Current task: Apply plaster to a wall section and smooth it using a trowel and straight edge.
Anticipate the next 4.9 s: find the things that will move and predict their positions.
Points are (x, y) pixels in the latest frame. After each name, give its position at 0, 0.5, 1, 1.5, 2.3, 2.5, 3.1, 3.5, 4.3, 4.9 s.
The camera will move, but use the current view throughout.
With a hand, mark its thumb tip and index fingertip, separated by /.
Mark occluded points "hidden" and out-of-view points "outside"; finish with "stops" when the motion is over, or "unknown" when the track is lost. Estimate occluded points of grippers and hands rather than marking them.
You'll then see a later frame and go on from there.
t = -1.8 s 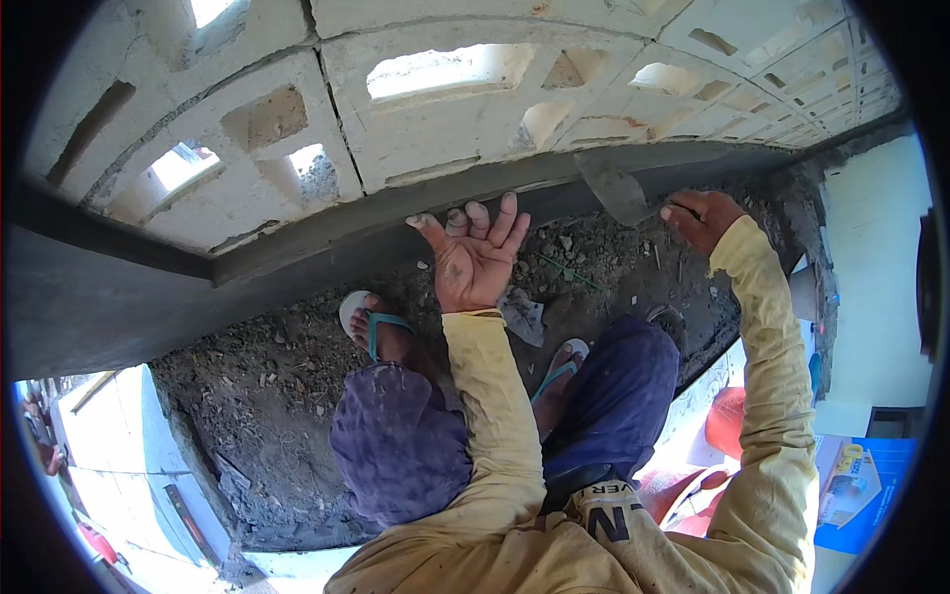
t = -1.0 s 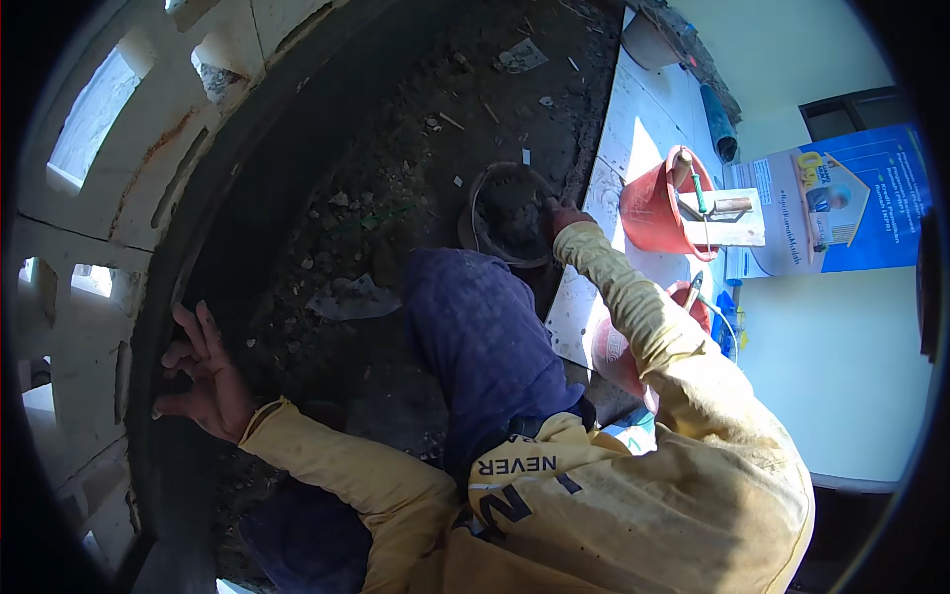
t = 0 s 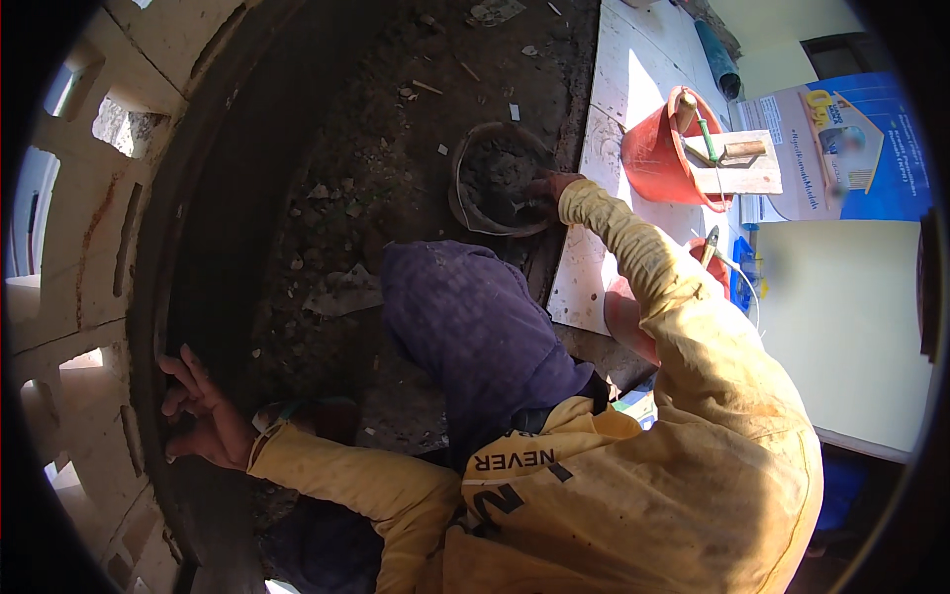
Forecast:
pointed steel trowel: (514, 193) (517, 165) (182, 370) (193, 382) (170, 380) (174, 313) (167, 432) (187, 244) (258, 110) (226, 131)
left hand: (161, 448)/(175, 421) (168, 448)/(174, 414) (187, 426)/(177, 403) (184, 419)/(176, 382) (186, 414)/(168, 375) (193, 423)/(172, 398) (186, 423)/(165, 385) (181, 429)/(184, 410) (178, 433)/(180, 407) (177, 442)/(184, 407)
right hand: (549, 209)/(534, 195) (549, 207)/(550, 179) (241, 395)/(236, 361) (213, 374)/(246, 360) (165, 367)/(200, 338) (177, 306)/(222, 284) (167, 429)/(194, 401) (195, 203)/(234, 188) (304, 65)/(332, 74) (259, 77)/(292, 75)

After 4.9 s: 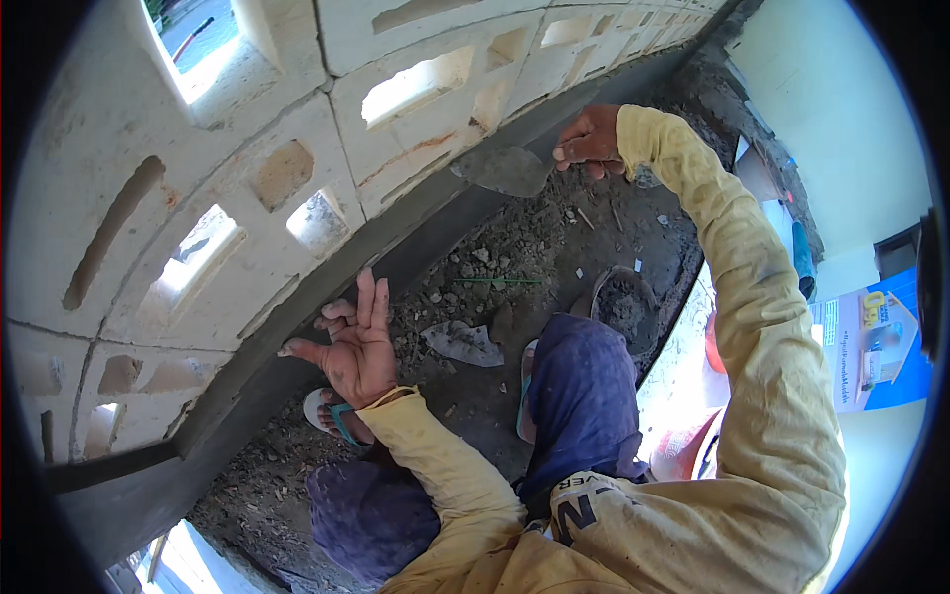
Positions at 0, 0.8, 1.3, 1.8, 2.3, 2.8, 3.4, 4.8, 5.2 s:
pointed steel trowel: (511, 171) (677, 172) (649, 332) (629, 316) (621, 315) (655, 289) (614, 142) (594, 121) (611, 117)
left hand: (286, 346)/(322, 327) (280, 343)/(319, 322) (268, 330)/(316, 303) (313, 291)/(322, 274) (306, 275)/(314, 260) (326, 267)/(356, 235) (341, 277)/(417, 213) unknown
right hand: (559, 157)/(569, 169) (697, 191)/(691, 208) (674, 357)/(677, 341) (634, 337)/(627, 327) (641, 337)/(638, 324) (668, 321)/(673, 303) (632, 164)/(615, 175) (606, 116)/(603, 140) (628, 113)/(627, 138)

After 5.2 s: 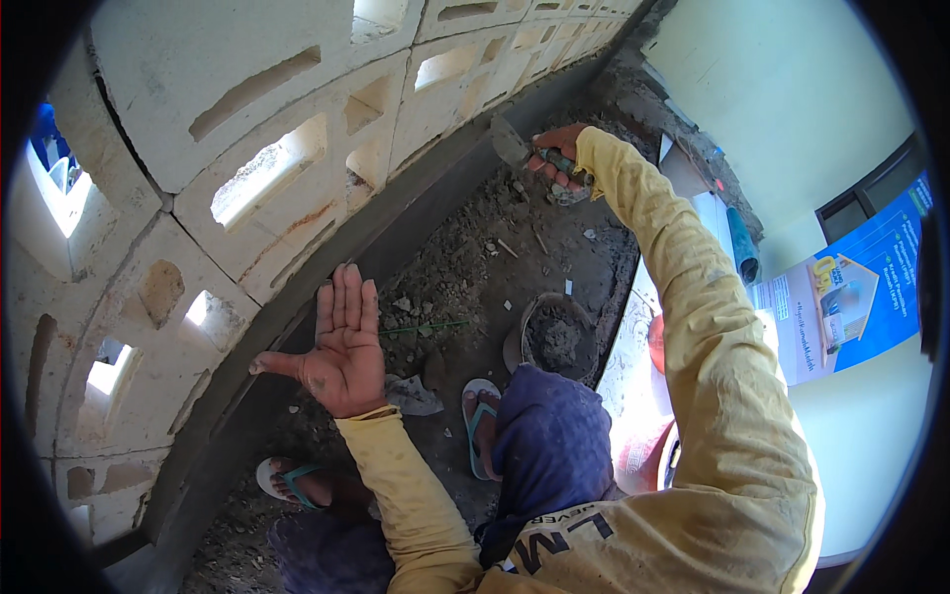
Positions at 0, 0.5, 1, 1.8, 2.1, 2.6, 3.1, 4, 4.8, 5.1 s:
pointed steel trowel: (515, 146) (500, 136) (496, 180) (570, 343) (554, 340) (556, 341) (575, 348) (565, 342) (487, 173) (460, 187)
right hand: (533, 139)/(534, 165) (510, 132)/(512, 160) (516, 173)/(521, 204) (590, 364)/(583, 353) (567, 361)/(557, 351) (570, 364)/(562, 354) (604, 366)/(602, 352) (592, 362)/(590, 349) (521, 206)/(517, 211) (504, 202)/(497, 212)

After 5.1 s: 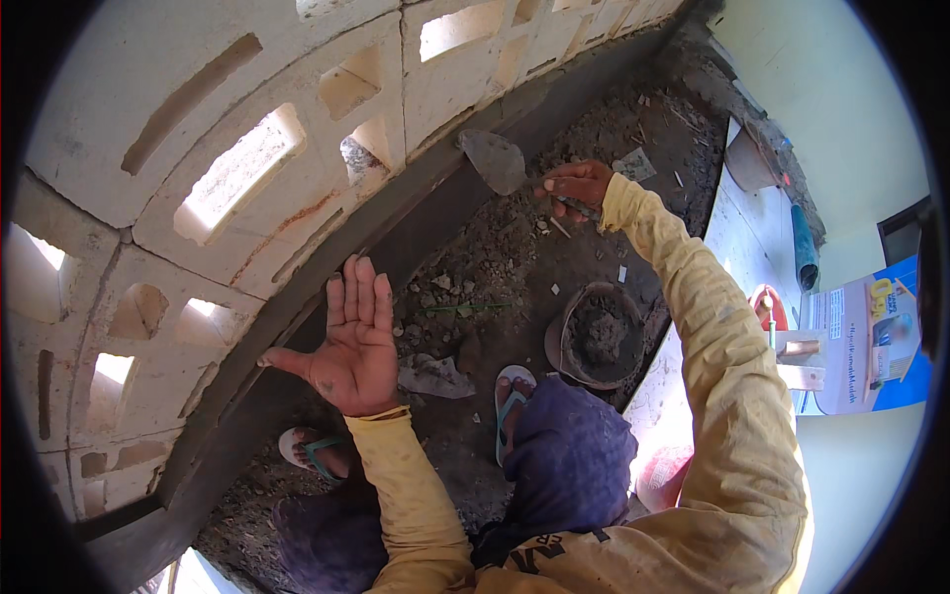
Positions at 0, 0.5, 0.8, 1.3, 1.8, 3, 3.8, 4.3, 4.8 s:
pointed steel trowel: (502, 165) (513, 152) (519, 136) (559, 101) (644, 297) (624, 325) (469, 172) (500, 179) (469, 171)
left hand: (265, 356)/(336, 275) (266, 355)/(338, 272) (265, 357)/(337, 271) (263, 356)/(334, 274) (252, 355)/(310, 265) (256, 356)/(315, 268) (270, 355)/(341, 274) stops
right hand: (550, 184)/(543, 193) (566, 149)/(565, 156) (563, 122)/(567, 131) (591, 88)/(595, 95) (674, 313)/(672, 296) (654, 350)/(655, 334) (525, 195)/(523, 194) (563, 190)/(562, 196) (517, 155)/(527, 156)

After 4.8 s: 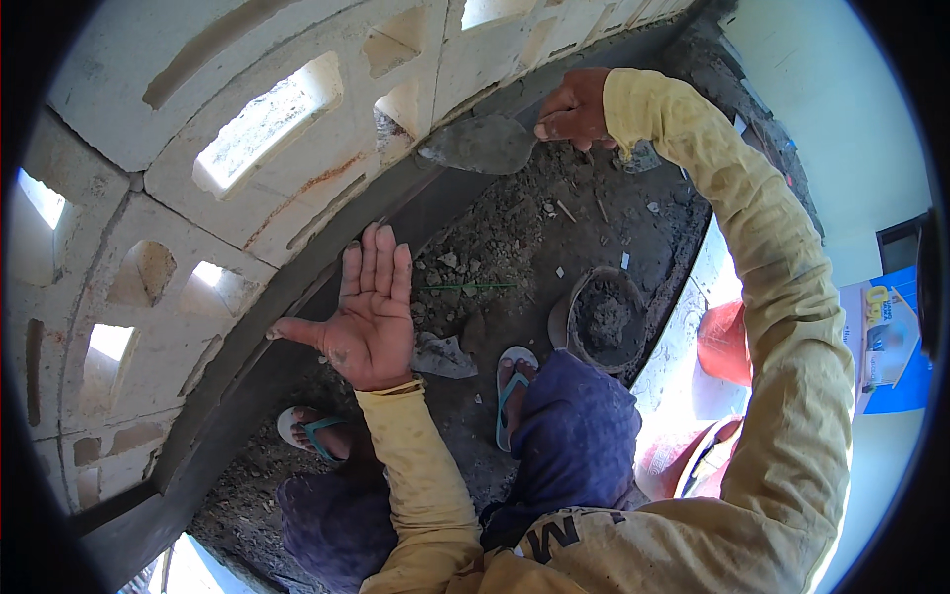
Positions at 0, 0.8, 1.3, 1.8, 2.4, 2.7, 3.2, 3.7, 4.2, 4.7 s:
pointed steel trowel: (491, 146) (615, 85) (566, 96) (591, 119) (553, 100) (521, 127) (447, 211) (467, 186) (509, 193) (480, 150)
left hand: (276, 328)/(356, 243) (274, 328)/(345, 244) (276, 329)/(351, 242) (280, 326)/(359, 237) (285, 323)/(363, 239) (288, 321)/(365, 239) stops
right hand: (542, 132)/(549, 134) (645, 85)/(655, 97) (589, 109)/(573, 122) (613, 124)/(606, 145) (562, 92)/(558, 118) (548, 117)/(541, 147) (477, 205)/(480, 242) (535, 180)/(536, 187) (554, 166)/(555, 172) (526, 126)/(530, 129)

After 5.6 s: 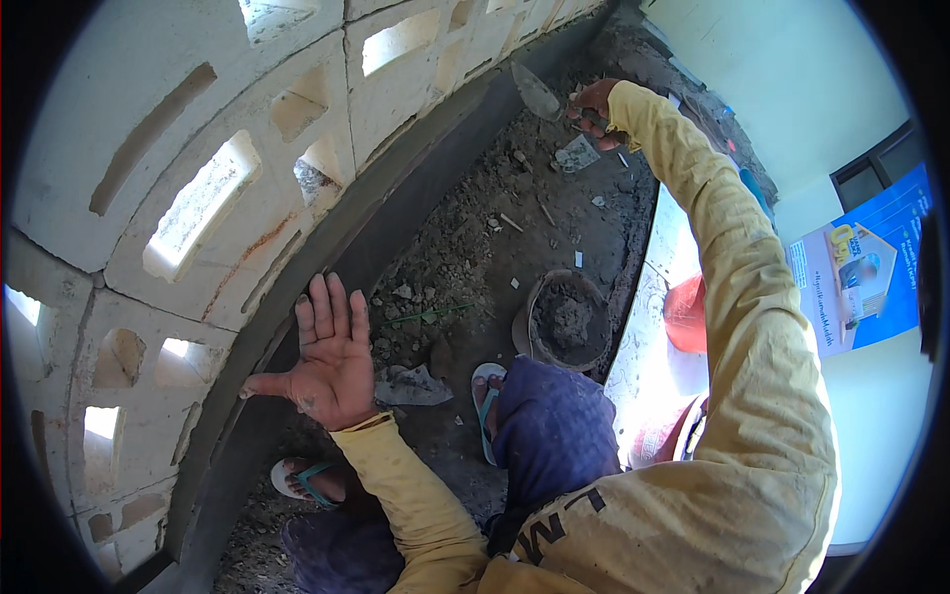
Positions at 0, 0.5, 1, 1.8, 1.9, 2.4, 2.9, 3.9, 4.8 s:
pointed steel trowel: (542, 98) (481, 118) (385, 242) (301, 328) (303, 311) (309, 328) (390, 209) (302, 347) (259, 445)
right hand: (570, 101)/(576, 114) (498, 115)/(499, 125) (406, 243)/(421, 267) (361, 310)/(362, 284) (357, 287)/(360, 264) (366, 293)/(380, 278) (440, 173)/(444, 170) (362, 314)/(362, 297) (314, 427)/(311, 404)

